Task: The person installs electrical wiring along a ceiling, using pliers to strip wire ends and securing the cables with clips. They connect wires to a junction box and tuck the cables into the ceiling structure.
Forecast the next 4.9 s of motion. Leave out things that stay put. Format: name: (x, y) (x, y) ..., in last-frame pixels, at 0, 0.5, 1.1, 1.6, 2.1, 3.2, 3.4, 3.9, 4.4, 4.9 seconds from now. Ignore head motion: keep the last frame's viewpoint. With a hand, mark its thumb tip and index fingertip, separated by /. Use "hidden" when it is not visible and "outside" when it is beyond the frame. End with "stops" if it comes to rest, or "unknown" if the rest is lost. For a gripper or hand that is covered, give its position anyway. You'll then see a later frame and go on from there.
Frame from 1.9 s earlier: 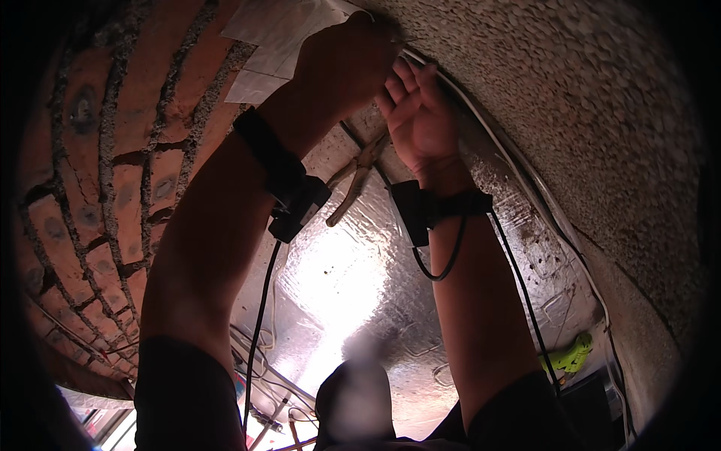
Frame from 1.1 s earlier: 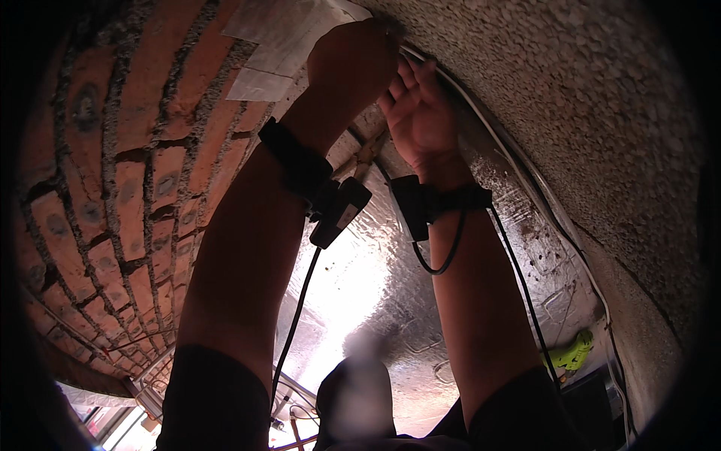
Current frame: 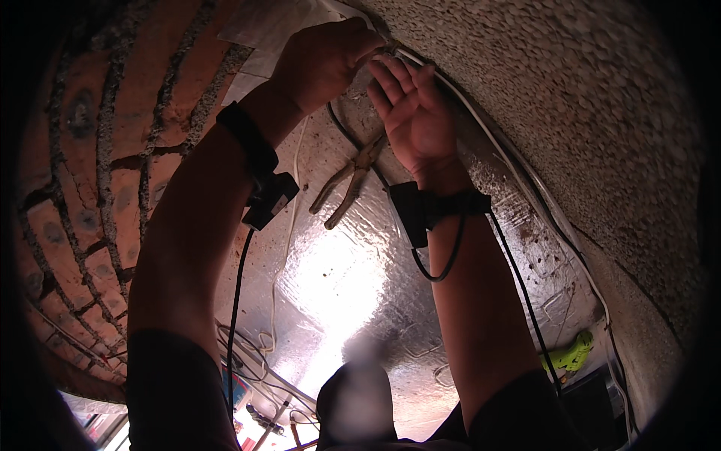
metal pliers: (356, 173) (356, 173) (356, 173) (310, 134) (327, 68) (352, 101) (351, 102) (369, 104) (375, 105) (380, 114)
left hand: (371, 53)/(379, 41) (376, 50)/(375, 48) (349, 224)/(331, 180) (311, 190)/(311, 174) (275, 94)/(292, 58) (328, 139)/(328, 135) (334, 141)/(331, 135) (365, 144)/(368, 142) (369, 145)/(376, 145) (382, 156)/(389, 149)

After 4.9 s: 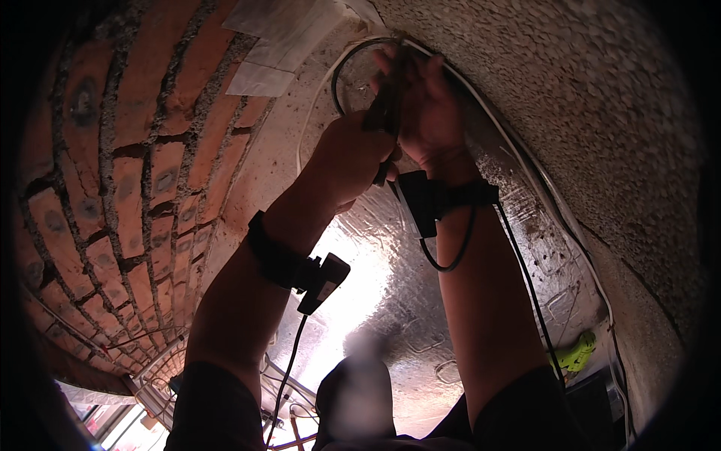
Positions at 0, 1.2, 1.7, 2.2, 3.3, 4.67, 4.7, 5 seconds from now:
metal pliers: (386, 104) (386, 106) (379, 104) (323, 67) (342, 28) (361, 25) (351, 26) (351, 29)
left hand: (388, 146)/(396, 140) (392, 144)/(402, 142) (375, 154)/(383, 144) (277, 95)/(283, 74) (297, 34)/(294, 11) (297, 25)/(298, 27) (297, 26)/(299, 29) (300, 37)/(303, 39)
right hand: (444, 57)/(392, 49) (444, 58)/(390, 49) (445, 58)/(396, 47) (445, 56)/(399, 47) (444, 56)/(403, 44) (450, 56)/(406, 45) (451, 56)/(406, 45) (451, 58)/(413, 46)

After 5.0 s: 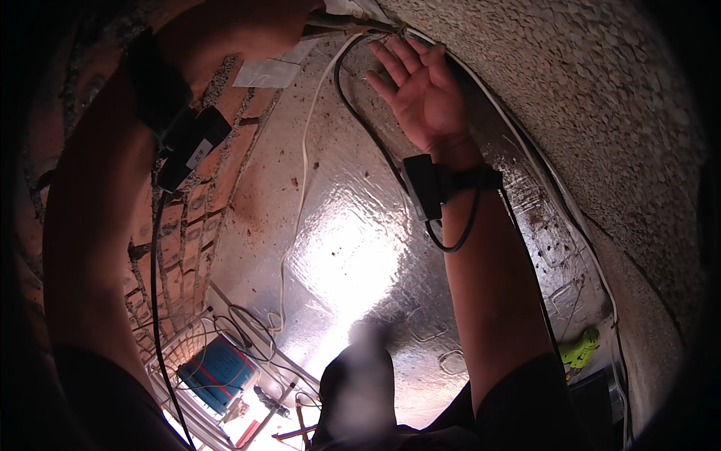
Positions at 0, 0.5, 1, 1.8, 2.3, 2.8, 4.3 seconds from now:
metal pliers: (341, 24) (326, 59) (329, 49) (335, 32) (336, 31) (302, 38) (344, 173)
left hand: (290, 35)/(293, 37) (294, 85)/(306, 74) (303, 62)/(308, 47) (289, 50)/outside (292, 42)/(317, 4) (255, 60)/(268, 31) (310, 196)/(327, 168)
right hand: (443, 46)/(405, 36) (434, 45)/(393, 35) (439, 45)/(396, 36) (436, 43)/(391, 34) (436, 45)/(393, 36) (415, 43)/(369, 37) (435, 44)/(392, 35)

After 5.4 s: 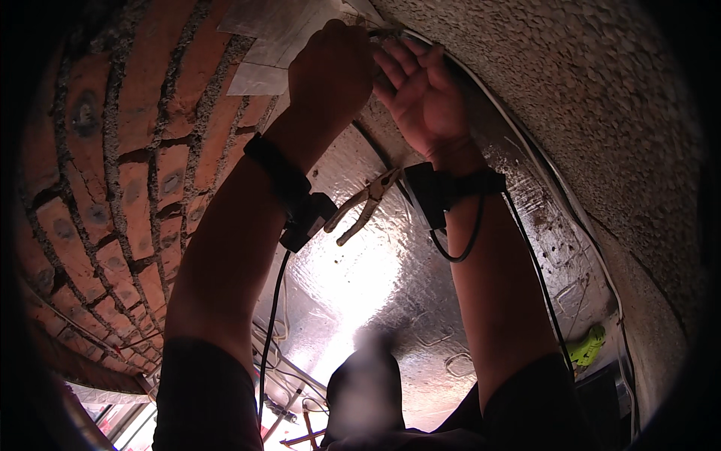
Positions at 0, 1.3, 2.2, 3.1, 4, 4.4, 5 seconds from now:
metal pliers: (367, 201) (367, 201) (367, 201) (320, 156) (337, 45) (347, 43) (323, 64)
left hand: (367, 46)/(356, 44) (379, 39)/(388, 27) (377, 42)/(366, 38) (326, 207)/(325, 186) (288, 65)/(295, 49) (302, 55)/(300, 57) (283, 93)/(294, 71)

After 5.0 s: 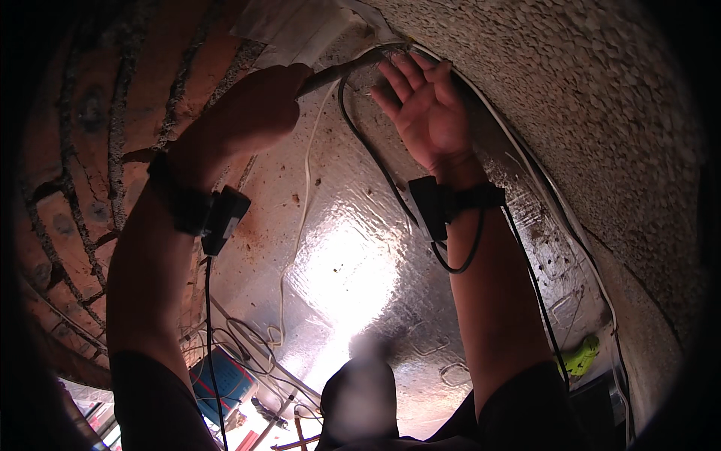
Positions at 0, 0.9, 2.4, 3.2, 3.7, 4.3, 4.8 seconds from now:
metal pliers: (332, 73) (333, 72) (345, 60) (339, 88) (364, 200) (372, 216) (368, 222)
left hand: (290, 100)/(301, 78) (300, 100)/(289, 60) (300, 74)/(307, 51) (319, 114)/(330, 118) (350, 221)/(340, 195) (377, 228)/(348, 200) (379, 230)/(347, 201)
right hand: (451, 64)/(410, 54) (451, 65)/(411, 54) (452, 65)/(411, 52) (447, 65)/(410, 53) (449, 66)/(411, 55) (397, 60)/(389, 59) (366, 38)/(359, 45)

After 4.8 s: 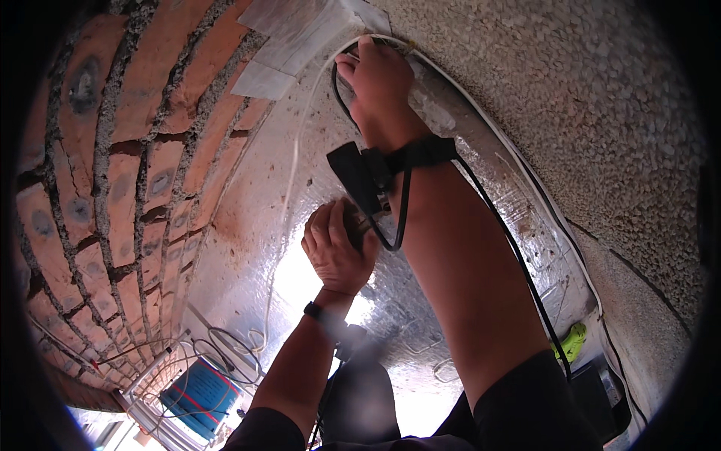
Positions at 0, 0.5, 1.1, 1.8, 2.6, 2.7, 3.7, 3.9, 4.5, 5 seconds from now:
metal pliers: (360, 221) (361, 222) (369, 222) (377, 246) (422, 341) (422, 340) (430, 349) (425, 352) (457, 368) (457, 368)
left hand: (370, 229)/(339, 201) (371, 229)/(340, 199) (368, 226)/(340, 199) (363, 218)/(336, 191) (403, 328)/(405, 315) (404, 328)/(404, 314) (400, 321)/(399, 312) (398, 316)/(395, 306) (409, 329)/(403, 313) (414, 360)/(396, 345)
right hand: (364, 38)/(356, 45) (369, 38)/(358, 46) (458, 150)/(458, 137) (515, 281)/(523, 248) (516, 266)/(523, 242) (516, 266)/(523, 242) (548, 393)/(558, 370) (562, 444)/(574, 428) (529, 377)/(533, 369) (524, 342)/(526, 337)

